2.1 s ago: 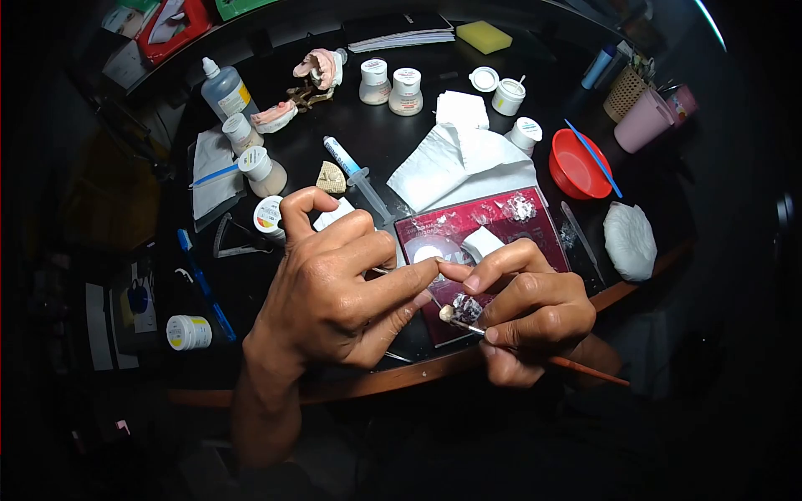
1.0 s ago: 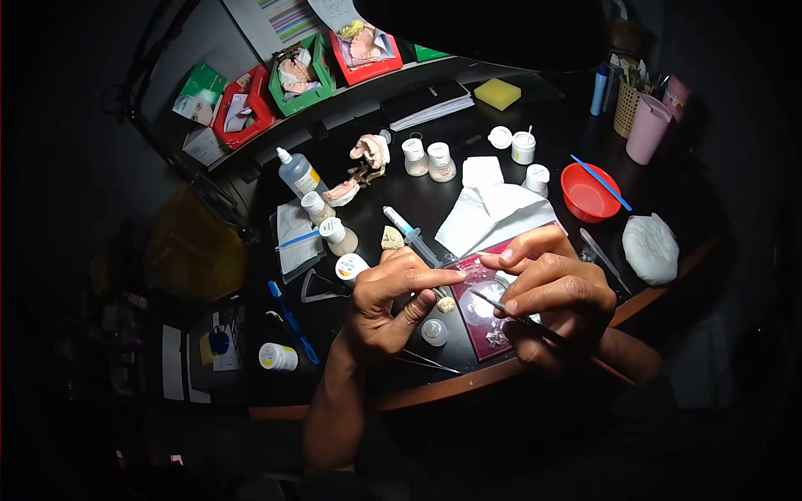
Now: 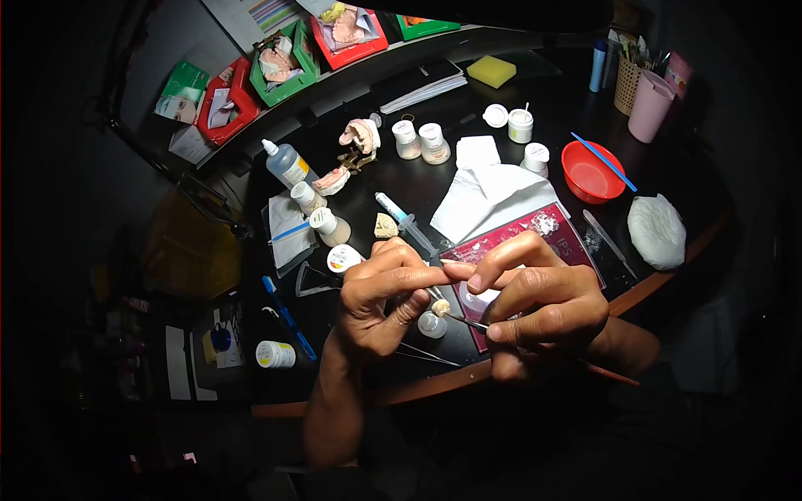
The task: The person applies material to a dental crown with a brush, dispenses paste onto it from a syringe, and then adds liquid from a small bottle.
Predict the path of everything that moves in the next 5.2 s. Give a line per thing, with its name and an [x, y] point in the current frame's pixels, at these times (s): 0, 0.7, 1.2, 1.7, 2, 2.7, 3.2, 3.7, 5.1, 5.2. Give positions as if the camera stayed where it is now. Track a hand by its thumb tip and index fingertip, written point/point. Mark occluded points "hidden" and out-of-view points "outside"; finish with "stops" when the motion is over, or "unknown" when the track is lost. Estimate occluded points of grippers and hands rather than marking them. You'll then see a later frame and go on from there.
thin brush with orange-brown handle: [545, 351] [608, 284] stops
metal locking tweezers: [427, 289] [354, 219] hidden hidden hidden [361, 263] [384, 285] [396, 293] [331, 218] [330, 216]
small ivory dental crown: [441, 307] [371, 208] hidden hidden hidden [368, 209] [396, 284] [415, 302] [343, 199] [340, 196]
left hand: [436, 297]/[441, 281] [352, 227]/[354, 211] [337, 224]/[346, 222] [343, 225]/[347, 231] [351, 217]/[369, 226] [350, 239]/[393, 237] [367, 282]/[407, 282] [381, 296]/[407, 291] [330, 227]/[337, 222] [329, 226]/[343, 219]
right hand: [480, 363]/[494, 333] [585, 251]/[575, 241] [578, 222]/[564, 213] [573, 207]/[559, 201] [591, 229]/[577, 221] [512, 259]/[499, 246] [437, 287]/[420, 260] [444, 310]/[417, 288] [398, 224]/[416, 209] [395, 224]/[418, 209]

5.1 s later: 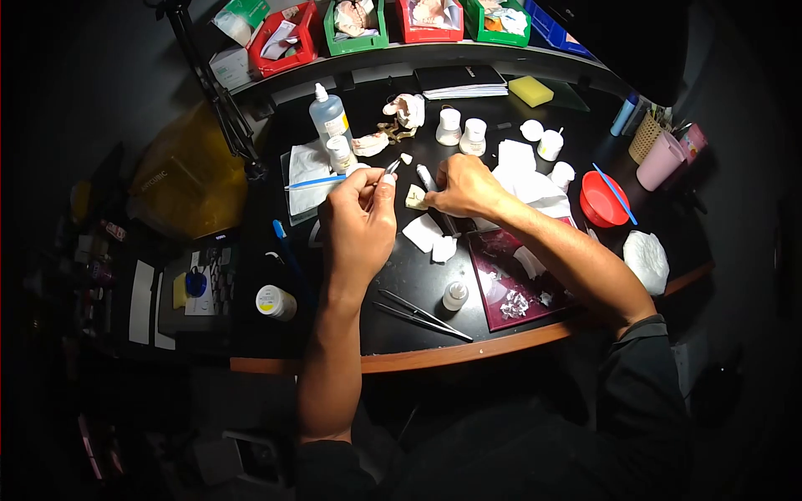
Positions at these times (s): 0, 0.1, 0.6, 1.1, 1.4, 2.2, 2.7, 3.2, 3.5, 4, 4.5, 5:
metal locking tweezers: [388, 172] [389, 170] [429, 217] [543, 360] [527, 396] [533, 399] [533, 400] [522, 402] [516, 404] [460, 433] [418, 435] [402, 429]
small ivory dental crown: [406, 158] [405, 154] [437, 154] [535, 330] [512, 368] [518, 374] [517, 375] [505, 376] [496, 376] [434, 413] [388, 410] hidden
white and blue paste syringe: [431, 188] [432, 189] [550, 203] [606, 364] [563, 395] [554, 398] [554, 399] [546, 399] [541, 404] [464, 355] [388, 334] [388, 334]
left hand: [387, 180]/[391, 178] [388, 179]/[399, 177] [423, 181]/[463, 187] [535, 351]/[555, 332] [515, 386]/[527, 361] [521, 392]/[532, 365] [521, 393]/[531, 367] [508, 394]/[516, 369] [499, 395]/[508, 371] [444, 431]/[454, 399] [397, 427]/[405, 399] [368, 414]/[380, 398]
right hand: [432, 198]/[449, 190] [429, 198]/[451, 191] [554, 216]/[553, 208] [605, 382]/[614, 363] [565, 404]/[568, 397] [558, 407]/[562, 404] [560, 407]/[564, 406] [551, 409]/[556, 403] [547, 414]/[554, 407] [481, 370]/[485, 367] [398, 307]/[404, 306] [170, 356]/[161, 339]

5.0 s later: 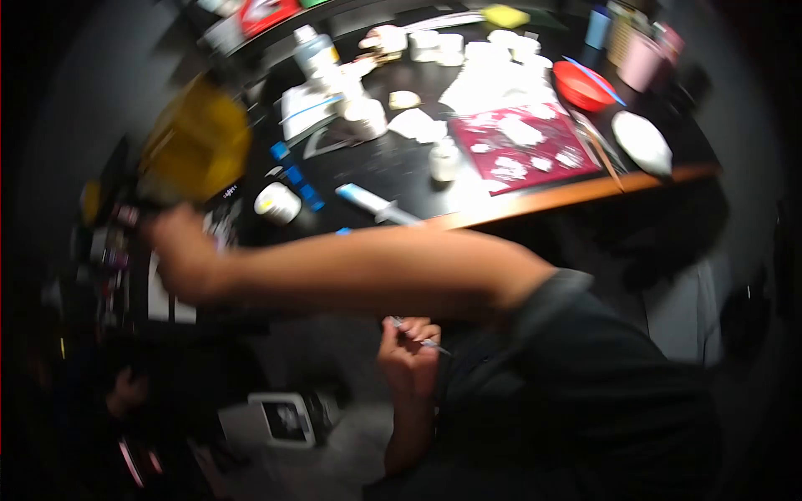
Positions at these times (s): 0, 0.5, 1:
metal locking tweezers: [417, 338] [399, 347] [380, 355]
left hand: [380, 324]/[390, 304] [357, 345]/[363, 336] [345, 346]/[353, 340]
right hand: [173, 266]/[166, 251] [136, 355]/[129, 334] [130, 362]/[124, 341]

